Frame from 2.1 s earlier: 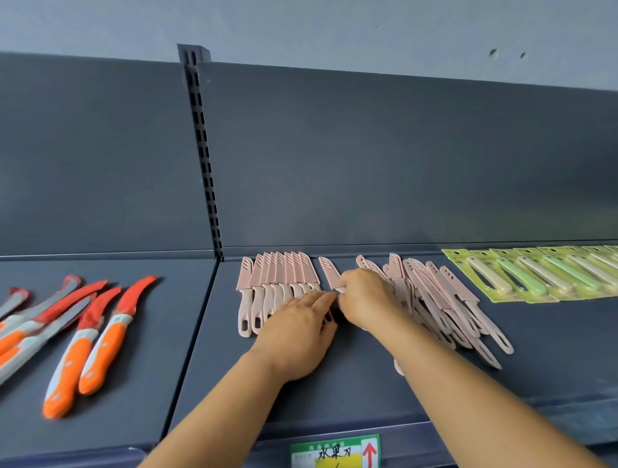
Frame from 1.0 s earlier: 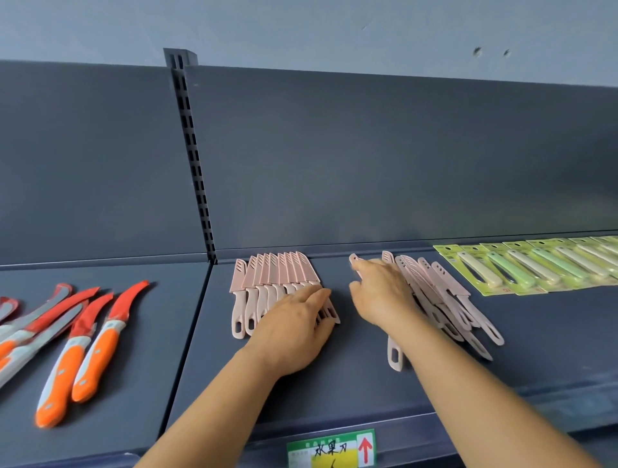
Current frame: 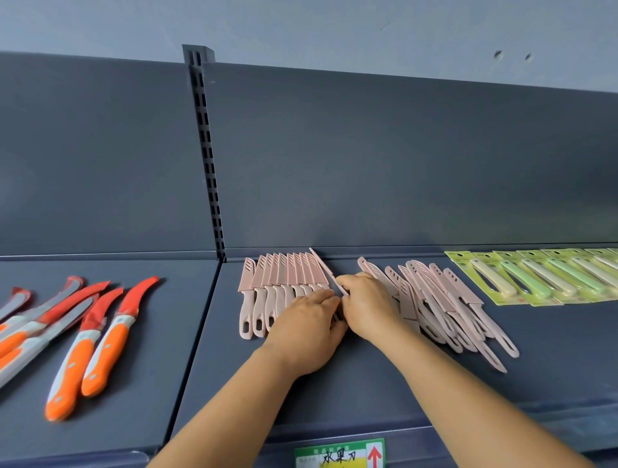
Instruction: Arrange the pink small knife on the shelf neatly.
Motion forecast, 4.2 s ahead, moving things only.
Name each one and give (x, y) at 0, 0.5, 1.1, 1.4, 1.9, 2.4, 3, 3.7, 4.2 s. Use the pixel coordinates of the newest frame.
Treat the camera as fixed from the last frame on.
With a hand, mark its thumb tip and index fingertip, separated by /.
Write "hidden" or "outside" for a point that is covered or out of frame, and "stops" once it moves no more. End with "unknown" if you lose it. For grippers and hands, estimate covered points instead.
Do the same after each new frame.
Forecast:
pink small knife: (379, 277) (379, 277) (379, 277) (379, 277) (352, 282) (352, 274) (343, 291) (347, 283) (347, 283)
pink small knife: hidden hidden (399, 314) (395, 300) (380, 267) stops
pink small knife: hidden hidden hidden hidden hidden hidden hidden (379, 285) (361, 271)
left hand: (345, 314)/(346, 300) (342, 316)/(351, 293) (347, 315)/(349, 299) (347, 314)/(348, 299) (346, 314)/(348, 297) (349, 315)/(347, 296) (352, 318)/(349, 294) (375, 316)/(365, 289) (373, 316)/(365, 291)
right hand: (355, 296)/(348, 300) (351, 295)/(331, 292) (383, 320)/(389, 298) (400, 315)/(397, 313) (366, 296)/(368, 287) (384, 289)/(374, 287) (354, 292)/(344, 293) (398, 309)/(378, 303) (376, 288)/(374, 292)

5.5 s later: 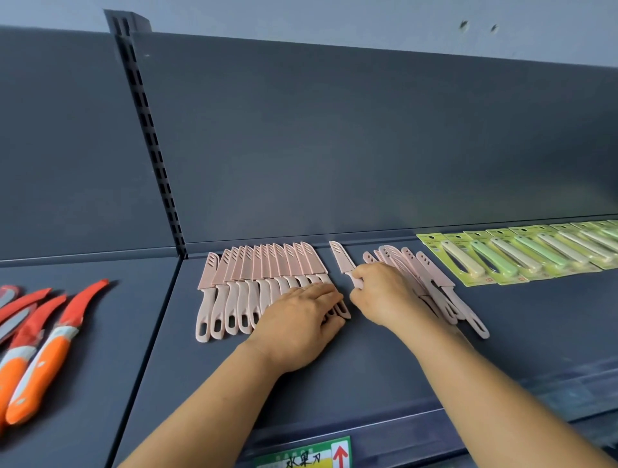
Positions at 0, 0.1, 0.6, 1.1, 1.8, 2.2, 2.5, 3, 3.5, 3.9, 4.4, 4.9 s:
pink small knife: (350, 267) (340, 268) (335, 276) (331, 273) (331, 273) (331, 273) (331, 273) (331, 273) hidden hidden hidden hidden
pink small knife: (370, 259) (370, 259) (370, 259) (369, 267) (363, 271) (364, 271) (345, 273) (345, 274) (345, 274) (345, 274) (345, 274) hidden
pink small knife: hidden hidden hidden hidden (384, 244) (384, 244) (384, 244) (384, 244) (399, 263) (400, 253) (366, 265) (359, 269)
left hand: (345, 312)/(347, 286) (344, 312)/(348, 287) (344, 312)/(346, 281) (367, 310)/(356, 292) (355, 306)/(354, 290) (357, 305)/(356, 285) (356, 306)/(356, 287) (357, 307)/(355, 285) (363, 307)/(360, 275) (373, 305)/(360, 284) stops
right hand: (365, 287)/(365, 292) (359, 286)/(358, 291) (353, 282)/(344, 285) (384, 292)/(373, 285) (372, 281)/(368, 275) (379, 268)/(375, 273) (353, 260)/(340, 257) (367, 276)/(351, 270) (403, 280)/(403, 276) (405, 263)/(395, 257) (374, 276)/(370, 286) (372, 285)/(374, 291)

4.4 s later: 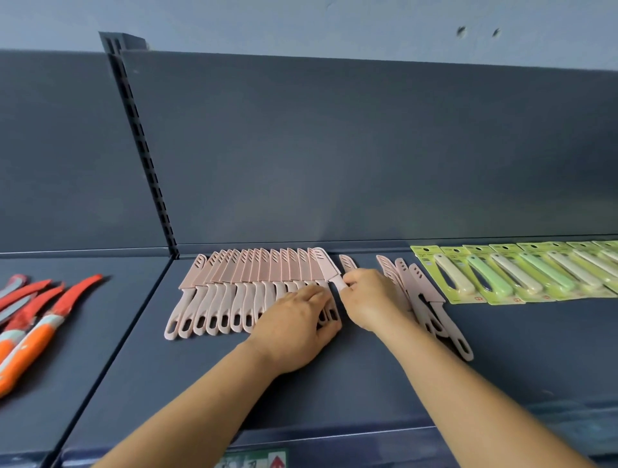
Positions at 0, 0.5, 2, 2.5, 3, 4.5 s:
pink small knife: hidden hidden (386, 278) (369, 283) (350, 278) (351, 282)
pink small knife: (394, 278) (394, 278) (394, 278) (394, 278) hidden (362, 279)
left hand: (343, 314)/(337, 292) (342, 316)/(337, 293) (369, 315)/(364, 286) (366, 316)/(362, 290) (364, 316)/(361, 291) (368, 318)/(372, 293)
right hand: (352, 287)/(348, 297) (350, 296)/(348, 302) (395, 304)/(390, 306) (382, 297)/(381, 294) (355, 279)/(352, 285) (377, 280)/(364, 276)

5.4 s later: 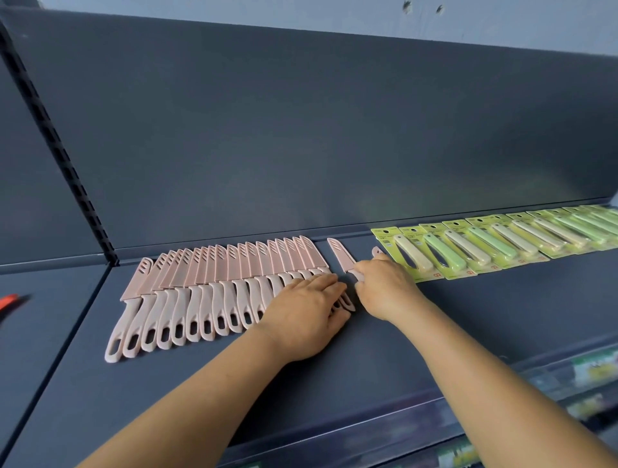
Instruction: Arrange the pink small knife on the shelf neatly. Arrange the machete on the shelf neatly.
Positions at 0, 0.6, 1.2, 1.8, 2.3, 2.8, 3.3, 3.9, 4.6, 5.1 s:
pink small knife: (350, 264) (332, 268) (333, 267) (333, 267) (333, 267) hidden hidden hidden hidden hidden
pink small knife: (380, 255) (380, 255) (394, 277) (345, 264) (343, 265) (339, 268) (339, 268) hidden hidden hidden
left hand: (350, 304)/(349, 273) (346, 305)/(347, 276) (364, 298)/(353, 280) (363, 298)/(350, 281) (363, 296)/(349, 280) (327, 294)/(315, 277) (84, 367)/(90, 332) outside outside outside
right hand: (359, 280)/(357, 264) (345, 267)/(343, 279) (409, 292)/(405, 293) (358, 265)/(344, 265) (351, 272)/(345, 281) (334, 266)/(333, 256) (107, 338)/(108, 300) outside outside outside

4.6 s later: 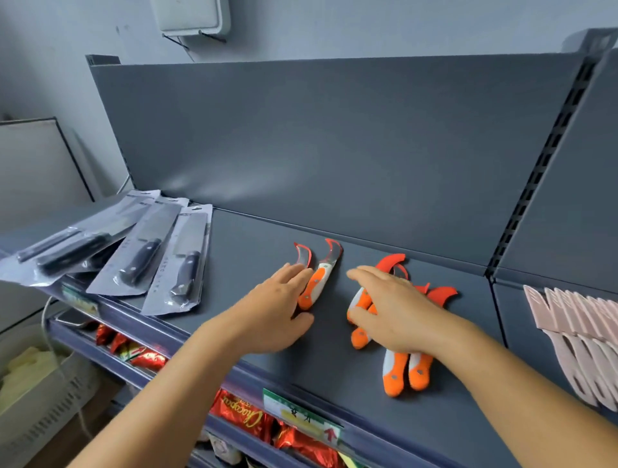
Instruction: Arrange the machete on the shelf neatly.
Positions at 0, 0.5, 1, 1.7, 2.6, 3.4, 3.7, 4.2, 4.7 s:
orange-handled curved machete: (298, 271) (308, 273) (308, 260) (309, 261) (313, 266) stops
orange-handled curved machete: (373, 283) (365, 275) (367, 275) (340, 276) (343, 273) stops
orange-handled curved machete: (378, 313) (338, 269) (338, 269) (338, 269) (370, 288) (367, 278) stops
orange-handled curved machete: (402, 343) (402, 343) (402, 343) (402, 343) (402, 343) (416, 341) (429, 340) (420, 311) (389, 288)
left hand: (310, 309)/(315, 274) (295, 307)/(310, 265) (311, 308)/(324, 279) (316, 306)/(326, 271) (337, 307)/(348, 282) (386, 344)/(407, 302) (433, 382)/(442, 330) (377, 311)/(381, 288) (373, 317)/(377, 295)
right hand: (351, 303)/(345, 266) (295, 301)/(311, 268) (334, 306)/(356, 300) (342, 283)/(338, 296) (372, 306)/(380, 301) (412, 317)/(414, 299) (445, 341)/(447, 336) (429, 321)/(427, 321) (394, 288)/(398, 287)

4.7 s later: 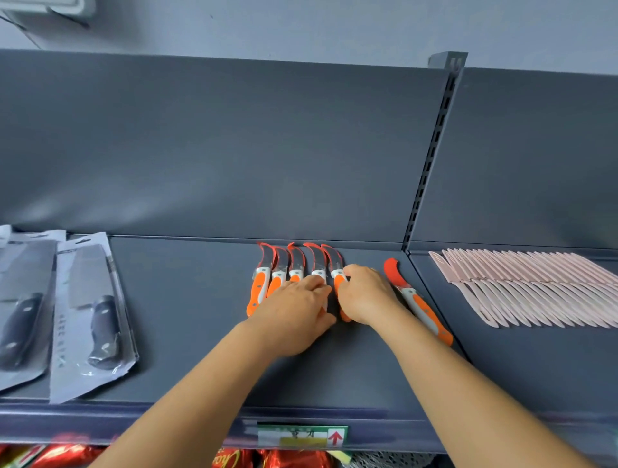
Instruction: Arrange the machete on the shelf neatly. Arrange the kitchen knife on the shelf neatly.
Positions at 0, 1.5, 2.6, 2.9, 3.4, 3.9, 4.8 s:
orange-handled curved machete: (414, 300) (368, 286) (354, 277) (345, 272) (345, 272) hidden hidden
packaged black-handled kitchen knife: (93, 312) (93, 312) (93, 312) (93, 312) (93, 312) (83, 307) (166, 303)
packaged black-handled kitchen knife: (23, 307) (23, 307) (23, 307) (23, 307) (23, 307) outside (25, 301)
left hand: (338, 311)/(332, 290) (351, 310)/(352, 281) (356, 313)/(346, 292) (314, 299)/(303, 287) (34, 314)/(37, 263) outside outside
right hand: (344, 280)/(344, 278) (366, 273)/(361, 273) (360, 294)/(350, 276) (323, 282)/(327, 267) (57, 306)/(74, 268) outside outside

